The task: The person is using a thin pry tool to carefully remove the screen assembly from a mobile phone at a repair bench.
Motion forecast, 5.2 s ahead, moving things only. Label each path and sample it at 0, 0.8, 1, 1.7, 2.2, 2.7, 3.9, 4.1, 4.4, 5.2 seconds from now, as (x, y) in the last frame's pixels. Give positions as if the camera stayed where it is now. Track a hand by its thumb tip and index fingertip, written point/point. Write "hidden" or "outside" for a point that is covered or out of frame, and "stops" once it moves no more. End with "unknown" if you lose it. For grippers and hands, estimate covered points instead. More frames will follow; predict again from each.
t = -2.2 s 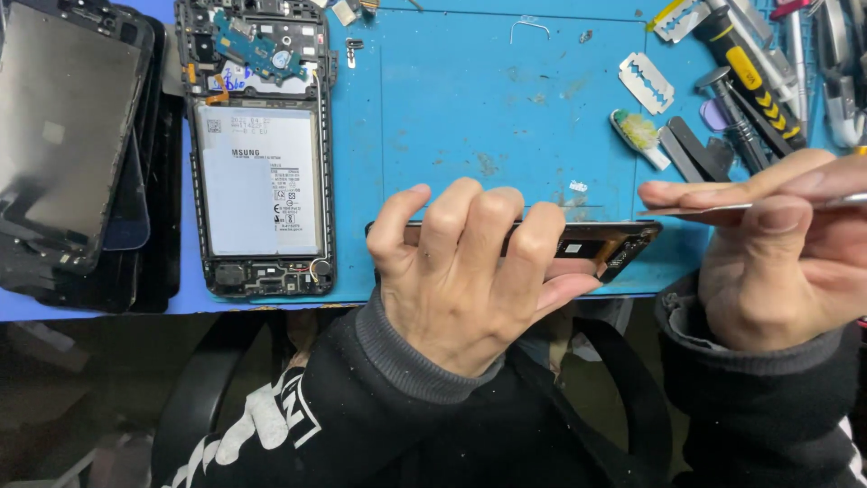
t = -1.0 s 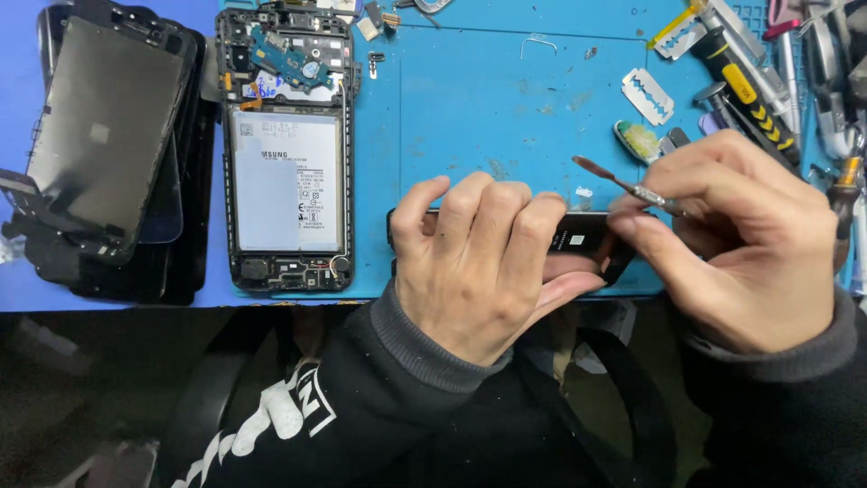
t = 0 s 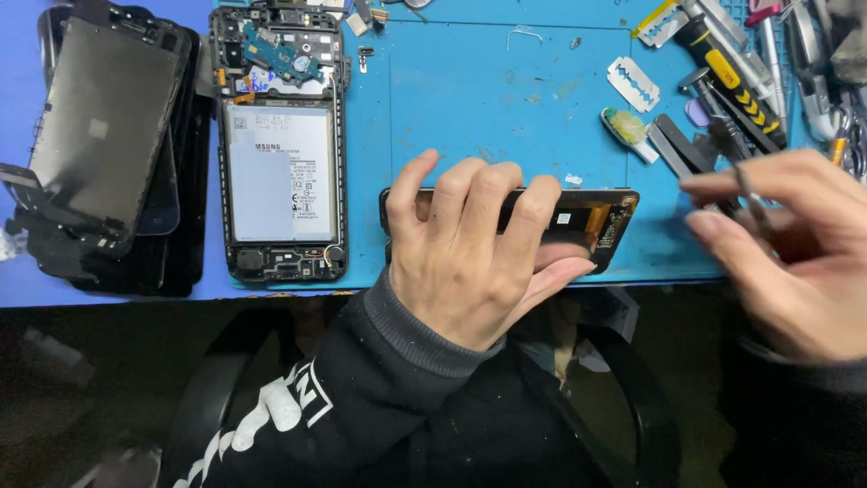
phone screen panel with orange flex cable: (511, 229) (506, 232) (508, 222) (524, 240) (509, 229) (497, 217) (539, 254) (536, 255) (534, 251) (569, 243)
thin metal pry tool: (759, 217) (657, 173) (652, 150) (734, 248) (743, 318) (747, 348) (687, 208) (697, 212) (667, 197) (684, 200)
left hand: (584, 265)/(543, 186) (582, 268)/(541, 182) (594, 265)/(549, 167) (605, 282)/(554, 187) (598, 269)/(539, 172) (594, 249)/(544, 165) (609, 283)/(575, 222) (608, 286)/(575, 221) (608, 285)/(576, 210) (578, 289)/(539, 190)
right hand: (702, 212)/(701, 182) (614, 195)/(619, 181) (614, 185)/(618, 160) (687, 277)/(685, 268) (738, 253)/(745, 254) (714, 344)/(712, 338) (650, 225)/(659, 187) (654, 215)/(663, 195) (624, 216)/(623, 195) (651, 215)/(649, 202)

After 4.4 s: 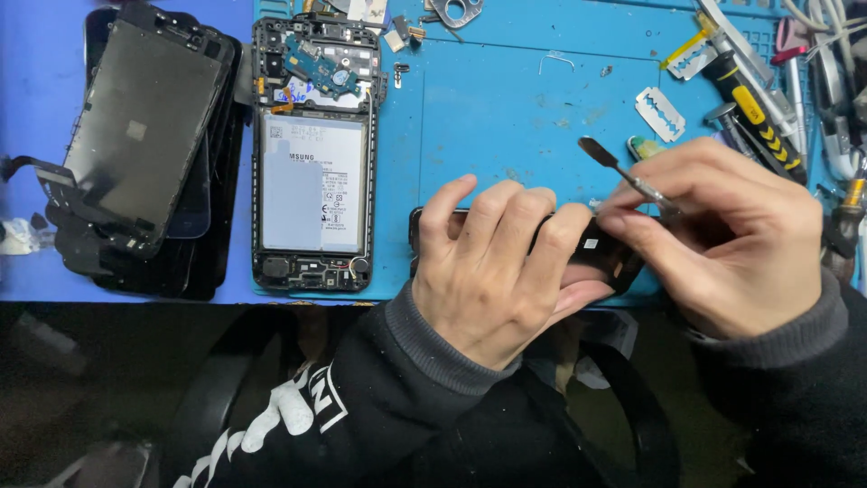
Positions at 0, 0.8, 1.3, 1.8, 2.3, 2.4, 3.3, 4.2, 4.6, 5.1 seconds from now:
phone screen panel with orange flex cable: (531, 249) (566, 244) (565, 249) (547, 243) (538, 225) (533, 226) (529, 236) stops
thin metal pry tool: (664, 202) (680, 206) (631, 195) (665, 182) (696, 169) (698, 178) (681, 213) (678, 198) (655, 192) (654, 184)
left hand: (603, 285)/(574, 208) (573, 289)/(540, 185) (570, 293)/(548, 199) (565, 277)/(541, 198) (555, 283)/(558, 256) (552, 282)/(554, 261) (546, 273)/(535, 285) (547, 264)/(532, 287) (543, 268)/(532, 288) (538, 269)/(540, 285)
right hand: (621, 220)/(621, 198) (648, 220)/(646, 207) (610, 218)/(609, 188) unknown

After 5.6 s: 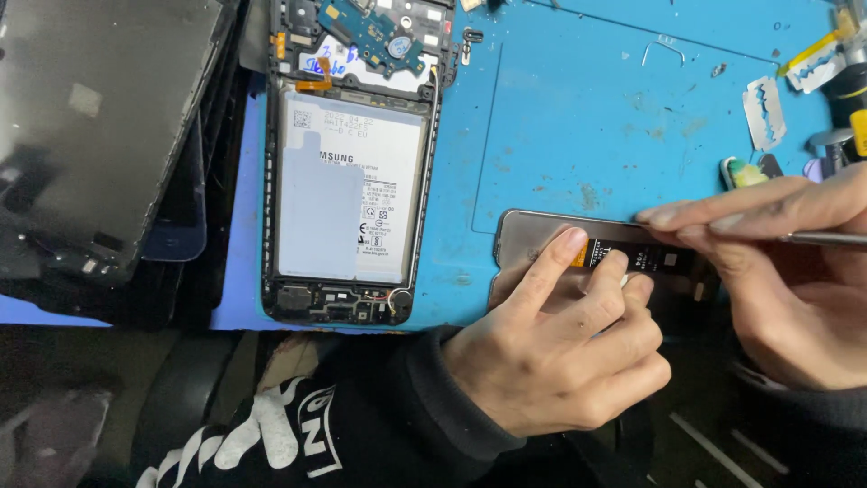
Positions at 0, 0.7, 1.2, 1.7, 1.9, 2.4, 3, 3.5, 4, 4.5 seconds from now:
phone screen panel with orange flex cable: (610, 274) (613, 273) (615, 271) (615, 267) (615, 268) (608, 268) (609, 271) (613, 269) (627, 272) (633, 278)
thin metal pry tool: (791, 237) (765, 217) (779, 222) (741, 212) (726, 204) (733, 195) (711, 197) (771, 213) (794, 221) (771, 226)
left hand: (625, 301)/(608, 338) (626, 325)/(613, 345) (628, 320)/(609, 342) (636, 341)/(610, 345) (636, 344)/(617, 342) (643, 347)/(619, 339) (642, 353)/(622, 345) (628, 350)/(632, 315) (627, 345)/(626, 325) (640, 345)/(616, 347)
right hand: (712, 215)/(733, 216) (691, 209)/(712, 216) (693, 205)/(733, 202) (669, 200)/(713, 193) (671, 192)/(707, 192) (660, 191)/(696, 180) (653, 193)/(679, 182) (702, 200)/(728, 195) (710, 206)/(702, 217) (706, 211)/(719, 212)

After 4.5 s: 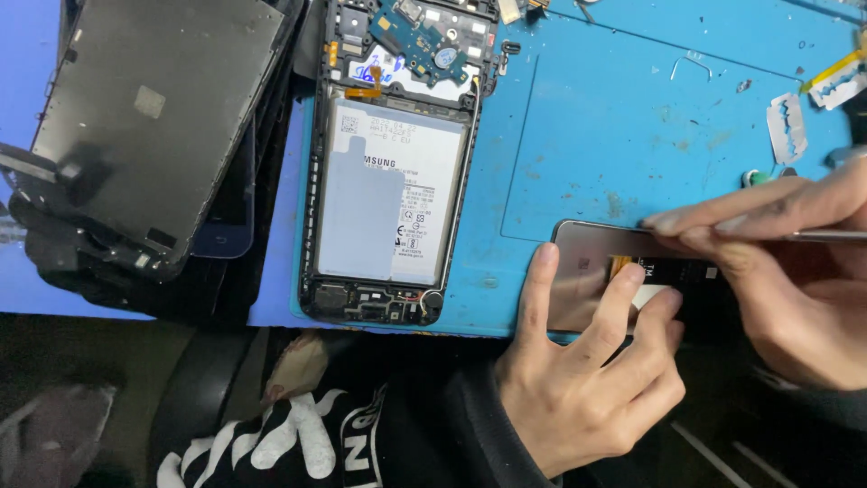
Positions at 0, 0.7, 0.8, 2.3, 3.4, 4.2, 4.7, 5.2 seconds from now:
thin metal pry tool: (791, 236) (802, 228) (785, 225) (824, 233) (836, 253) (832, 268) (809, 255) (836, 240)
left hand: (660, 351)/(635, 352) (660, 339)/(636, 351) (662, 347)/(640, 351) (670, 340)/(652, 347) (669, 348)/(665, 332) (666, 294)/(667, 269) (669, 297)/(673, 265) (670, 301)/(676, 269)
right hand: (726, 220)/(740, 222) (734, 212)/(728, 234) (724, 215)/(730, 228) (748, 219)/(776, 216) (782, 223)/(777, 241) (763, 242)/(772, 237) (739, 232)/(720, 240) (748, 223)/(763, 219)

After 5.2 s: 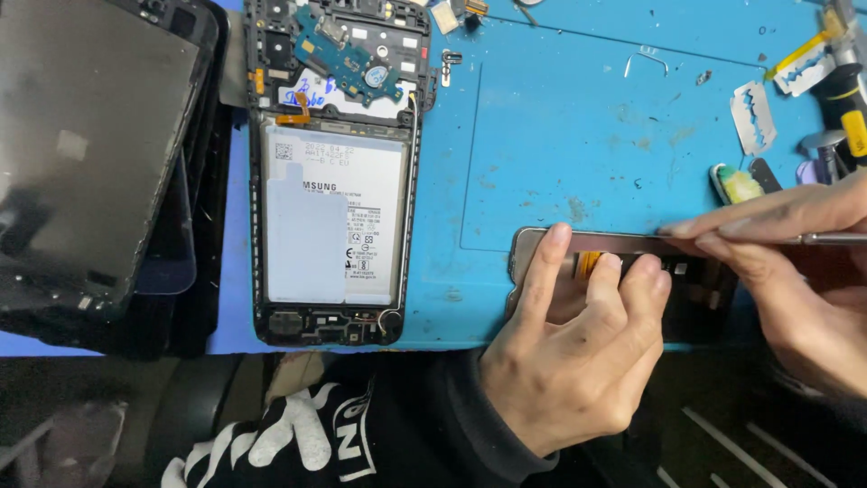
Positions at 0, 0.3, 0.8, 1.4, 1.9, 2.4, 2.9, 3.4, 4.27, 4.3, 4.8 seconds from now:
thin metal pry tool: (807, 239) (812, 233) (773, 225) (813, 236) (799, 228) (794, 228) (737, 214) (695, 211) (684, 207) (692, 209) (704, 208)
left hand: (638, 313)/(643, 279) (643, 308)/(649, 275) (640, 317)/(647, 276) (643, 314)/(653, 276) (647, 312)/(653, 278) (644, 322)/(652, 275) (634, 333)/(636, 297) (633, 340)/(633, 303) (629, 331)/(629, 296) (630, 333)/(630, 299) (632, 338)/(629, 301)
right hand: (718, 223)/(732, 219) (712, 219)/(732, 221) (700, 222)/(731, 217) (728, 222)/(710, 235) (712, 220)/(713, 223) (700, 221)/(728, 212) (664, 215)/(694, 211) (646, 210)/(670, 209) (637, 211)/(648, 203) (639, 210)/(653, 203) (637, 203)/(664, 204)

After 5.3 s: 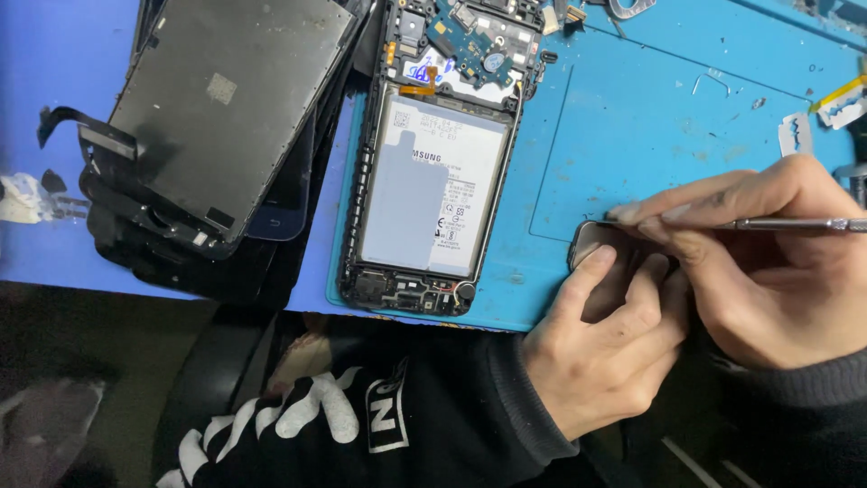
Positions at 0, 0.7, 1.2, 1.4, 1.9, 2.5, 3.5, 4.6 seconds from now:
thin metal pry tool: (746, 224) (730, 225) (725, 225) (738, 222) (741, 217) (735, 216) stops
right hand: (684, 223)/(705, 219) (679, 220)/(705, 220) (677, 221)/(695, 219) (680, 221)/(699, 217) (675, 216)/(707, 215) (664, 213)/(699, 218) (662, 215)/(691, 215) (657, 208)/(696, 211)

